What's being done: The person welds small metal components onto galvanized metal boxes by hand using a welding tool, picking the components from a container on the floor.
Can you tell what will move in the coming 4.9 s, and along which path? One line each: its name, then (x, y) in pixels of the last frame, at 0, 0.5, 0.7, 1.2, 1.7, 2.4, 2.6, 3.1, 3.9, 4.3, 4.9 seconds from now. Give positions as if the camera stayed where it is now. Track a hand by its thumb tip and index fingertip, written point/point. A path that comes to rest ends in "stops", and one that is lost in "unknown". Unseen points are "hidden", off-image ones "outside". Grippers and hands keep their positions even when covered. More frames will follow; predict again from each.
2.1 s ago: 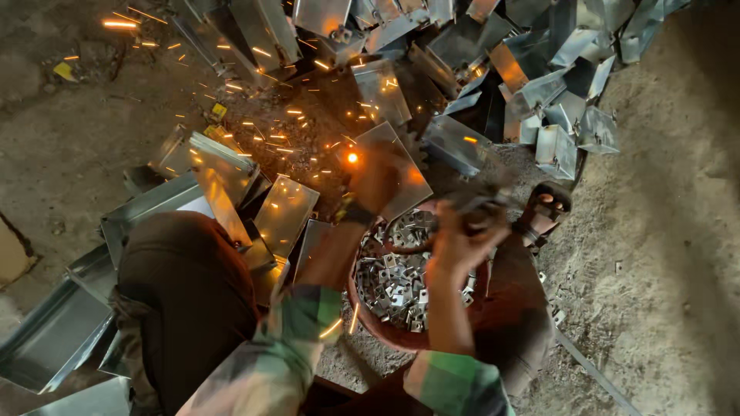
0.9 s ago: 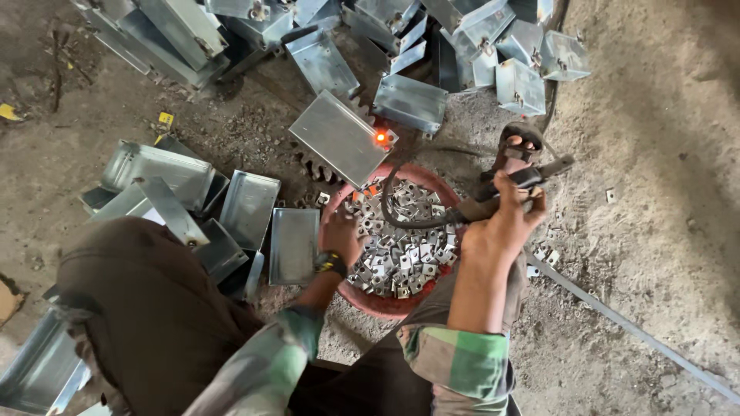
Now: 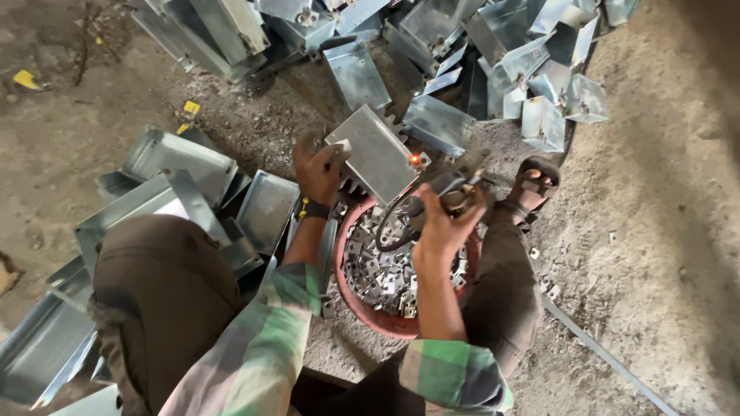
black welding electrode holder: (449, 192) (376, 181) (367, 179) (357, 179) (358, 178) (352, 179) (361, 178) (359, 186) (360, 184) (358, 184) (415, 180)
small metal tab with hole: (341, 148) (325, 151) (329, 152) (329, 150) (331, 148) (334, 144) (335, 143) (333, 149) stops
left hand: (348, 154)/(335, 142) (327, 156)/(327, 160) (323, 157)/(321, 162) (323, 158)/(324, 160) (332, 162)/(331, 163) (328, 157)/(328, 160) (326, 155)/(325, 157) (291, 147)/(287, 148) (277, 137)/(269, 131) (278, 137)/(272, 134) (313, 168)/(318, 178)
right hand: (424, 189)/(469, 180) (344, 190)/(393, 160) (339, 193)/(383, 160) (331, 199)/(373, 159) (332, 197)/(363, 156) (324, 198)/(366, 155) (328, 190)/(377, 157) (331, 203)/(374, 168) (330, 203)/(368, 164) (331, 203)/(375, 167) (384, 188)/(431, 167)

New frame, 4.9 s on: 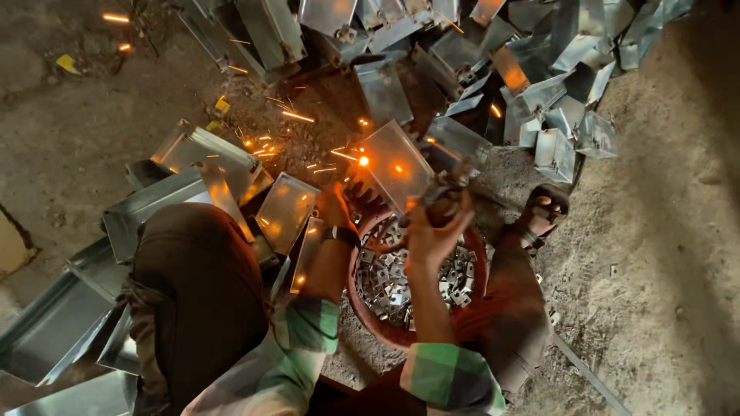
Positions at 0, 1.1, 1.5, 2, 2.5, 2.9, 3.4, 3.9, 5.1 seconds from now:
black welding electrode holder: (443, 200) (511, 287) (519, 268) (517, 260) (518, 259) (527, 265) (534, 258) (563, 259) (427, 197)
galvanized metal box: (394, 168) outside hidden hidden hidden hidden hidden hidden hidden
galvanized metal box: (312, 252) (312, 252) (312, 252) (312, 252) (319, 251) (328, 215) (394, 162) (406, 163) (406, 163)
left hand: (334, 177)/(338, 186) outside (337, 230)/(305, 213) (317, 231)/(312, 229) (333, 253)/(326, 248) (326, 200)/(322, 209) (378, 197)/(384, 188) (384, 252)/(383, 246) (365, 160)/(361, 162)
right hand: (413, 205)/(458, 189) (520, 271)/(526, 278) (529, 256)/(535, 263) (537, 248)/(541, 251) (538, 249)/(538, 252) (546, 257)/(550, 263) (557, 252)/(552, 250) (568, 252)/(594, 254) (397, 201)/(444, 179)

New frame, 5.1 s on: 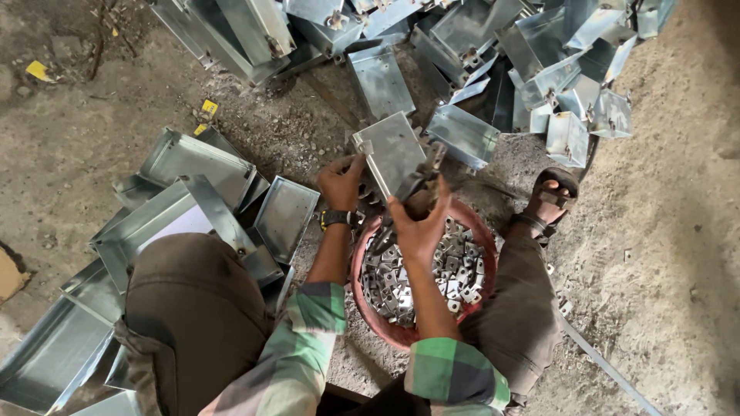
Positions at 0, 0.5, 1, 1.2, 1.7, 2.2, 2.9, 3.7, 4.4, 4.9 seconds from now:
black welding electrode holder: (422, 194) (390, 186) (387, 186) (386, 186) (383, 186) (389, 190) (386, 197) (387, 193) (598, 287) (621, 291)
small metal tab with hole: (364, 148) (356, 145) (357, 143) (357, 143) (357, 142) (359, 144) hidden hidden (353, 141) (450, 181)
left hand: (359, 156)/(356, 158) (352, 153)/(351, 157) (346, 165)/(352, 158) (351, 164)/(354, 159) (350, 162)/(351, 159) (354, 155)/(351, 156) (307, 131)/(299, 126) (317, 129)/(307, 122) (430, 179)/(424, 165) (379, 135)/(351, 128)
right hand: (392, 200)/(440, 175) (360, 200)/(409, 168) (358, 201)/(405, 165) (365, 201)/(402, 168) (355, 201)/(400, 164) (361, 205)/(410, 173) (357, 210)/(394, 172) (364, 205)/(412, 175) (629, 280)/(622, 287) (660, 290)/(651, 288)

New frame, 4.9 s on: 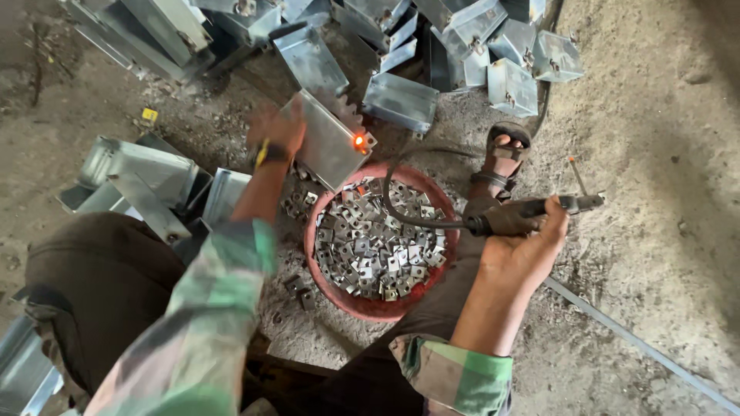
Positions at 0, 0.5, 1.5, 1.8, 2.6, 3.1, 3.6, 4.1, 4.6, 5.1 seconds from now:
black welding electrode holder: (526, 213) (475, 185) (342, 173) (314, 169) (304, 174) (299, 172) (305, 169) (305, 178) (296, 177) (299, 179)
small metal tab with hole: hidden hidden (269, 163) (289, 149) hidden hidden (290, 146) hidden hidden hidden
left hand: (300, 113)/(274, 112) (325, 238)/(323, 227) (281, 151)/(276, 156) (288, 157)/(287, 159) (291, 165)/(288, 166) (284, 167)/(284, 161) (289, 156)/(291, 159) (236, 138)/(223, 135) (225, 137)/(215, 132) (227, 137)/(220, 133)
right hand: (556, 203)/(554, 204) (476, 173)/(487, 174) (315, 179)/(359, 152) (288, 188)/(325, 150) (282, 192)/(309, 148) (277, 191)/(299, 153) (283, 187)/(319, 147) (286, 199)/(310, 155) (277, 195)/(301, 152) (280, 197)/(307, 160)

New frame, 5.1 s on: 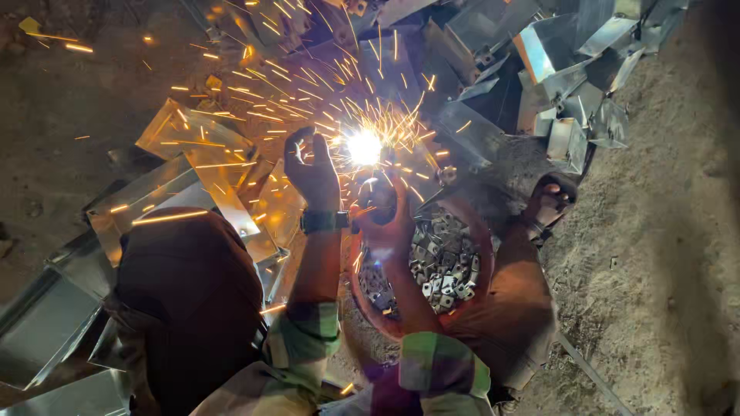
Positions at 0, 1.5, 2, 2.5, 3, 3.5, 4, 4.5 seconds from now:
black welding electrode holder: (378, 196) (554, 292) (549, 283) (548, 284) (542, 287) (554, 281) (557, 277) (553, 267)
galvanized metal box: (397, 157) outside hidden hidden hidden hidden hidden hidden
galvanized metal box: (280, 205) (280, 205) (280, 205) (291, 203) (406, 160) (400, 171) (413, 164) (413, 164)
left hand: (318, 135)/(311, 129) outside (336, 236)/(323, 226) (306, 232)/(300, 229) (370, 174)/(381, 173) (382, 198)/(387, 193) (394, 268)/(398, 257) (387, 226)/(381, 231)
right hand: (354, 209)/(390, 179) (580, 284)/(582, 290) (568, 274)/(573, 280) (570, 278)/(570, 279) (571, 280)/(570, 284) (581, 277)/(576, 273) (587, 272)/(582, 265) (576, 260)/(572, 258)

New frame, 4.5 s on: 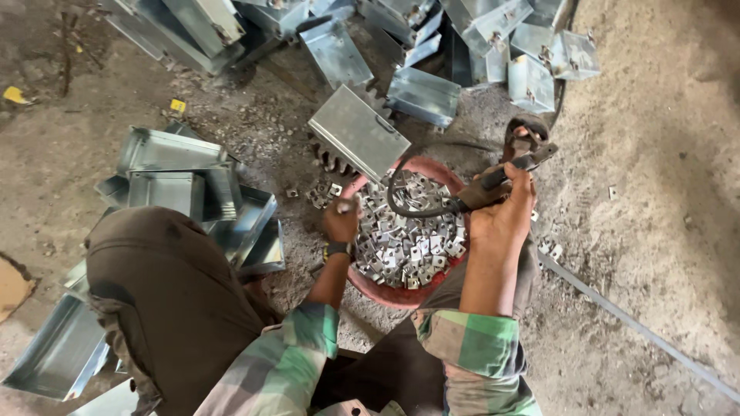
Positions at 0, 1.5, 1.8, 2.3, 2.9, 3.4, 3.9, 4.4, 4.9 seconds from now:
black welding electrode holder: (495, 181) (395, 147) (422, 138) (422, 144) (410, 155) (398, 155) (349, 148) (334, 148) (328, 149)
small metal tab with hole: (343, 207) hidden hidden hidden (313, 136) (311, 134) (321, 136) (322, 135) (317, 132)
left hand: (359, 199)/(355, 205) (287, 142)/(280, 140) (256, 123)/(242, 119) (254, 115)/(246, 121) (319, 141)/(324, 149) (322, 132)/(317, 148) (321, 146)/(322, 147) (320, 143)/(323, 148) (315, 140)/(317, 144)
right hand: (512, 167)/(512, 168) (387, 150)/(414, 129) (410, 145)/(428, 122) (415, 145)/(432, 132) (402, 156)/(430, 139) (380, 161)/(410, 140) (330, 166)/(364, 131) (313, 170)/(346, 130) (309, 171)/(340, 129)

